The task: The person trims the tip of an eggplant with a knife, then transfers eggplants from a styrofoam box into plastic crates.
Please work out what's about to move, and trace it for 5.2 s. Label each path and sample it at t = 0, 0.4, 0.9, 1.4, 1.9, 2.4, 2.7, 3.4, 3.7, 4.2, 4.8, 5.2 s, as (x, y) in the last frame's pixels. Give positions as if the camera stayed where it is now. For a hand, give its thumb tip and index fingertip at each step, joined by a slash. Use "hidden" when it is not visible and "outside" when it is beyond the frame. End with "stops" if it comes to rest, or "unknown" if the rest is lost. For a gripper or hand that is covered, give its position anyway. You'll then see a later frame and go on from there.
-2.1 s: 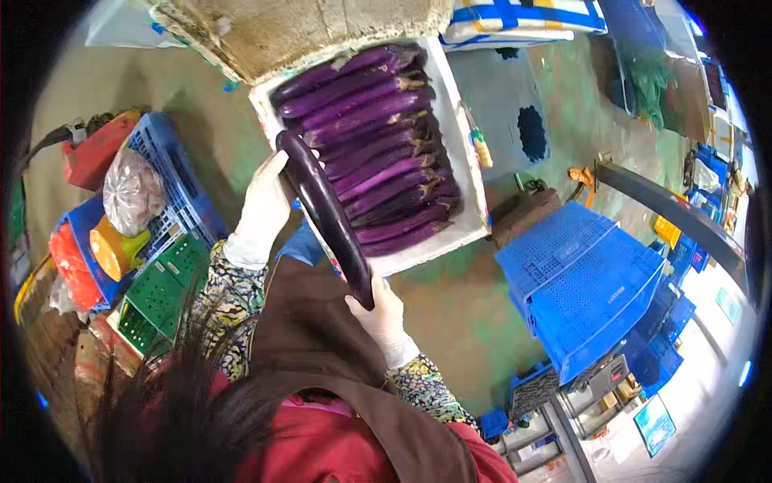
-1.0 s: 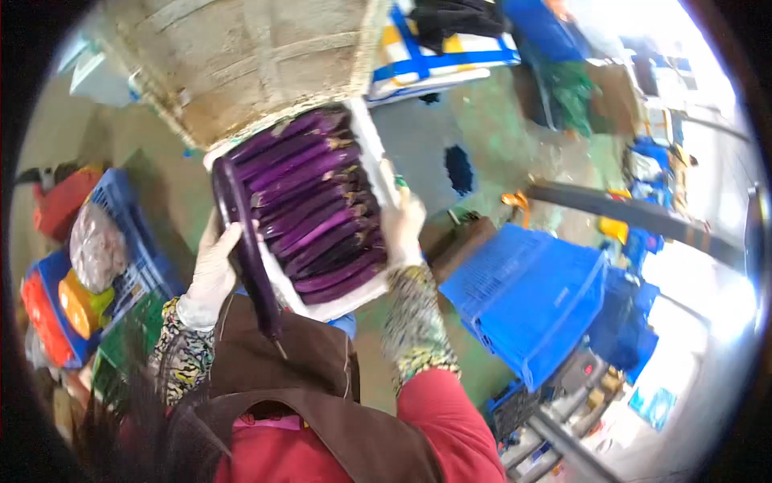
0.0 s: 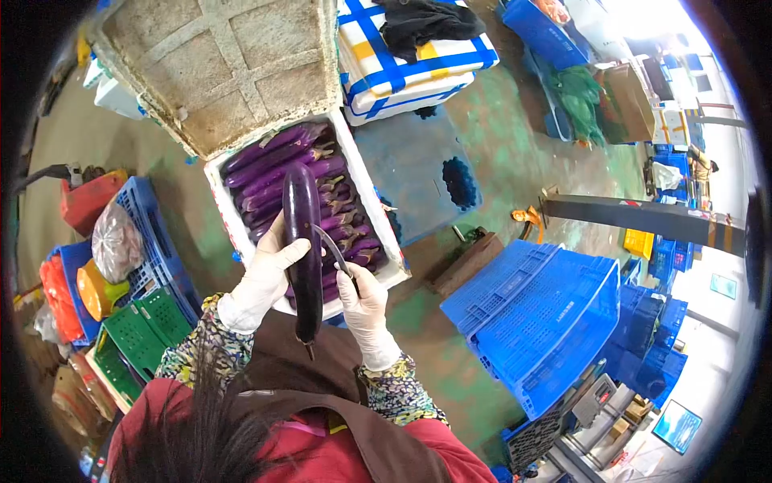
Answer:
long dark purple eggplant: (304, 251) (309, 261) (309, 263) (309, 266) (313, 268) (313, 272) (313, 274) (317, 274) (322, 273) (322, 268) stops
small curved knife: (339, 257) (338, 271) (338, 273) (329, 280) (336, 277) (337, 283) (334, 294) (346, 285) (349, 284) (349, 281) (355, 281) (356, 279)
right hand: (338, 273)/(342, 262) (338, 286)/(345, 274) (338, 285)/(346, 273) (327, 290)/(332, 278) (337, 290)/(343, 277) (328, 302)/(329, 289) (331, 303)/(336, 290) (342, 299)/(350, 286) (345, 298)/(352, 286) (343, 296)/(332, 293) (353, 291)/(360, 277) (362, 286)/(369, 273)

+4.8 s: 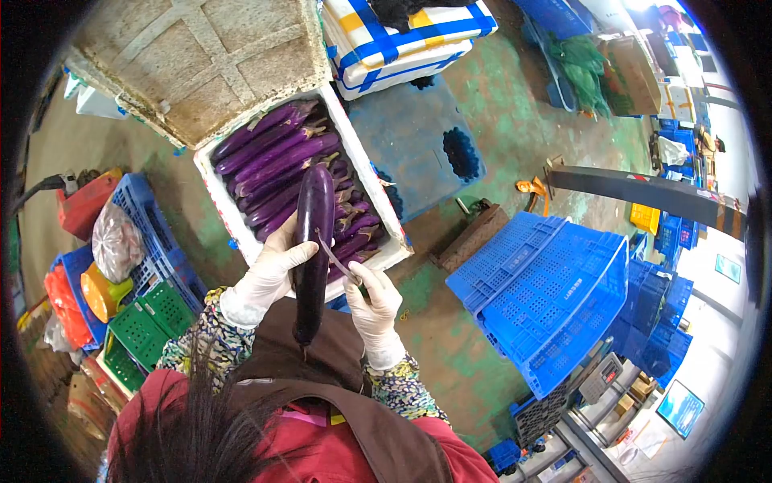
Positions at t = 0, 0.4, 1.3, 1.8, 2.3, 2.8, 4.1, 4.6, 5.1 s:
long dark purple eggplant: (312, 252) (317, 256) (315, 261) (313, 268) (314, 273) (309, 278) (297, 258) (330, 251) (371, 254)
small curved knife: (346, 270) (347, 267) (350, 265) (348, 280) (346, 277) (371, 280) (396, 226) stops
left hand: (315, 243)/(317, 213) (323, 241)/(321, 207) (319, 247)/(322, 222) (315, 258)/(321, 230) (313, 260)/(324, 240) (310, 256)/(322, 246) (260, 210)/(301, 220) (298, 204)/(338, 218) (346, 199)/(385, 222)
right hand: (347, 278)/(354, 263) (358, 272)/(363, 259) (347, 279)/(337, 279) (343, 294)/(335, 288) (345, 292)/(348, 279) (366, 294)/(372, 282) (393, 227)/(395, 228) (394, 226)/(394, 227) (384, 285)/(379, 263)

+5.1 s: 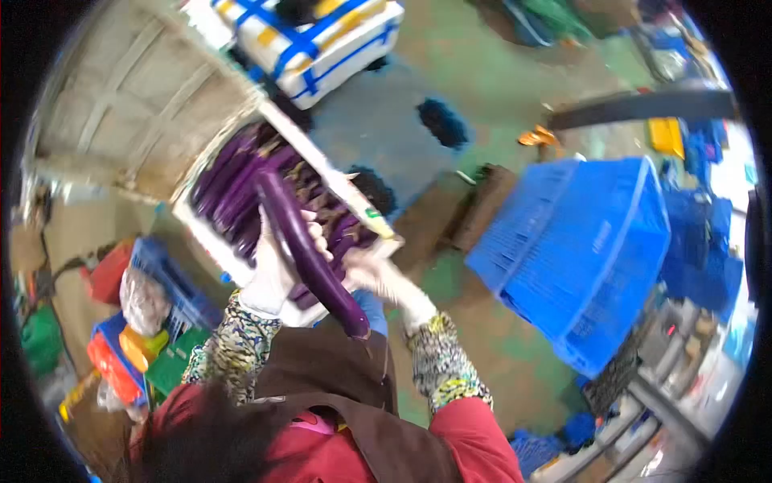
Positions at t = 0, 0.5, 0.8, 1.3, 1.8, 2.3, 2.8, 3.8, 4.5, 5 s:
long dark purple eggplant: (304, 254) (636, 305) (609, 281) hidden hidden hidden hidden hidden hidden hidden
long purple eggplant: hidden hidden hidden (239, 189) (221, 190) (232, 199) (255, 224) (334, 357) hidden hidden
long purple eggplant: hidden hidden hidden (237, 182) (237, 182) (231, 184) (252, 224) (315, 281) hidden hidden
left hand: (261, 205)/(310, 215) (521, 252)/(528, 243) (416, 220)/(423, 217) (278, 264)/(287, 260) (198, 211)/(190, 198) (208, 222)/(197, 207) (235, 271)/(221, 250) (236, 263)/(234, 218) (265, 224)/(271, 209) (219, 248)/(211, 233)
right hand: (346, 284)/(342, 261) (580, 350)/(598, 346) (590, 304)/(595, 307) (446, 260)/(450, 245) (227, 188)/(246, 185) (259, 207)/(252, 197) (284, 226)/(277, 219) (349, 376)/(313, 312) (607, 289)/(607, 290) (316, 254)/(316, 229)

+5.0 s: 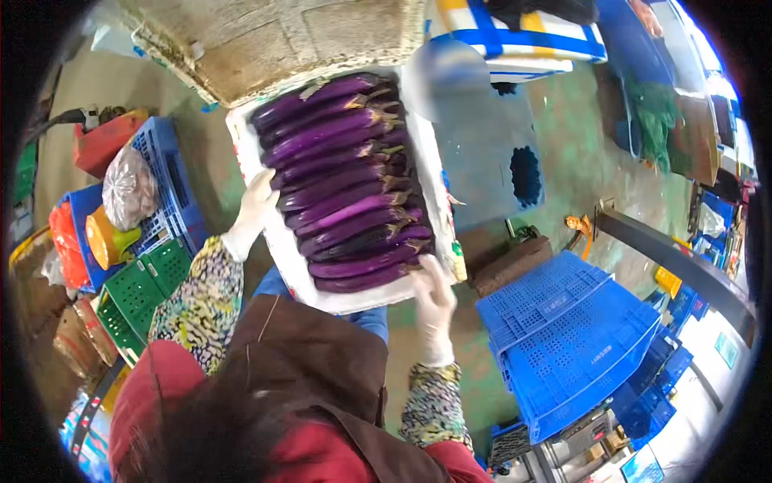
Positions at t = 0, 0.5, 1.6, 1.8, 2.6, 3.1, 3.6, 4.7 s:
bright purple eggplant: (328, 133) (328, 133) (309, 213) (296, 227) (241, 241) (242, 247) (198, 247) (331, 321)
dark purple eggplant: hidden hidden (306, 146) (306, 146) (285, 209) (238, 219) (192, 223) (400, 367)
long purple eggplant: hidden hidden hidden hidden (309, 161) (309, 161) (297, 175) (605, 436)
left hand: (274, 193)/(271, 171) (285, 173)/(286, 148) (285, 204)/(294, 187) (275, 209)/(303, 202) (222, 230)/(256, 222) (226, 235)/(257, 229) (185, 243)/(215, 228) (325, 281)/(381, 305)
right hand: (417, 280)/(430, 256) (339, 192)/(346, 165) (333, 235)/(311, 248) (319, 235)/(298, 255) (340, 228)/(334, 230) (290, 244)/(295, 227) (311, 180)/(313, 158) (596, 436)/(602, 431)

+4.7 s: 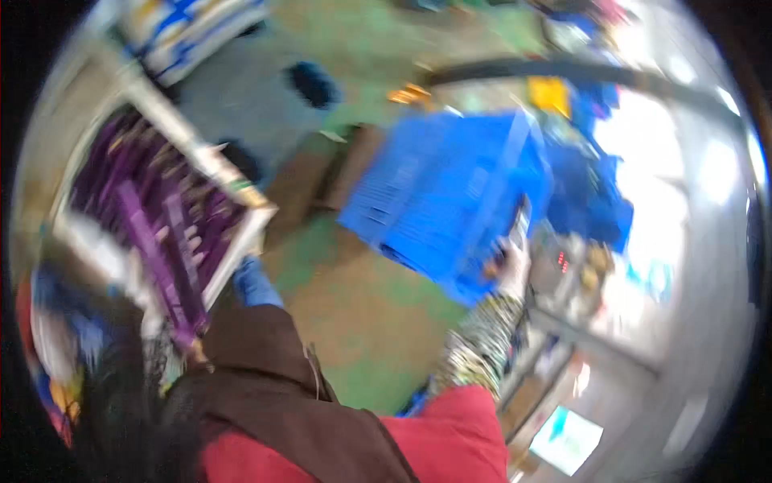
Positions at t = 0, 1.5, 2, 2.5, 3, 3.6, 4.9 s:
bright purple eggplant: (154, 260) (91, 349) (115, 370) (136, 431) outside (172, 474) (136, 439)
dark purple eggplant: (183, 254) (72, 345) (91, 386) (119, 450) outside (156, 475) hidden
glossy purple eggplant: hidden (106, 287) (114, 337) (118, 422) (135, 447) (124, 438) (124, 438)
left hand: (137, 235)/(181, 233) (86, 350)/(90, 326) (107, 370)/(106, 347) (136, 434)/(126, 420) outside/(166, 482) (173, 475)/(163, 466) (147, 429)/(140, 435)
right hand: (503, 242)/(510, 234) (132, 273)/(128, 290) (131, 321)/(133, 324) (135, 421)/(122, 400) (138, 440)/(140, 439) (162, 457)/(157, 451) (141, 445)/(139, 440)

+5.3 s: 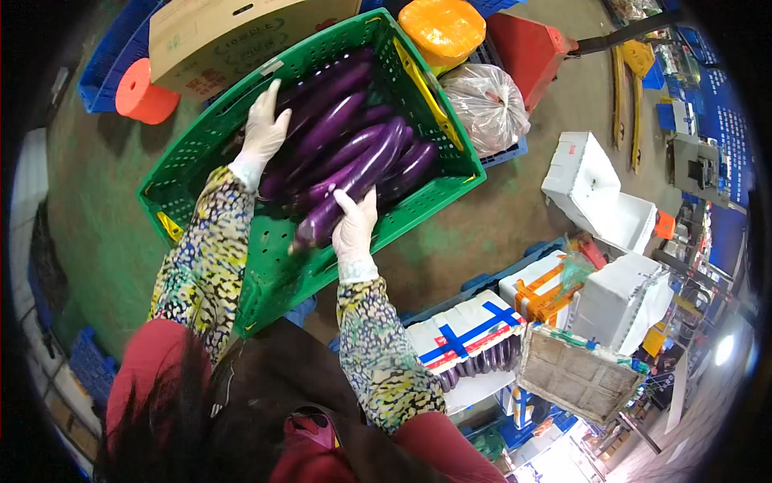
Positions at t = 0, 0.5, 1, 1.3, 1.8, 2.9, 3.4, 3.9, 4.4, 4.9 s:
bright purple eggplant: (356, 181) (390, 191) hidden hidden hidden hidden hidden hidden hidden hidden
slender dark purple eggplant: hidden hidden hidden (430, 364) (430, 364) (423, 382) (424, 387) (435, 397) (450, 409) outside
slender light purple eggplant: (449, 372) (449, 372) (449, 372) (449, 372) (449, 372) (464, 409) (456, 411) (459, 423) (464, 444) outside
left hand: (289, 111)/(278, 80) (268, 189)/(259, 174) (384, 264)/(389, 241) (456, 378)/(467, 370) (441, 377)/(444, 368) (449, 394)/(445, 392) (455, 395)/(451, 399) (468, 410)/(463, 418) (478, 430)/(467, 435) outside
right hand: (336, 192)/(362, 168) (351, 300)/(349, 281) (416, 373)/(414, 364) (434, 402)/(434, 395) (436, 407)/(443, 404) (449, 429)/(442, 424) (439, 434)/(432, 427) (438, 446)/(436, 435) (436, 468)/(441, 448) outside

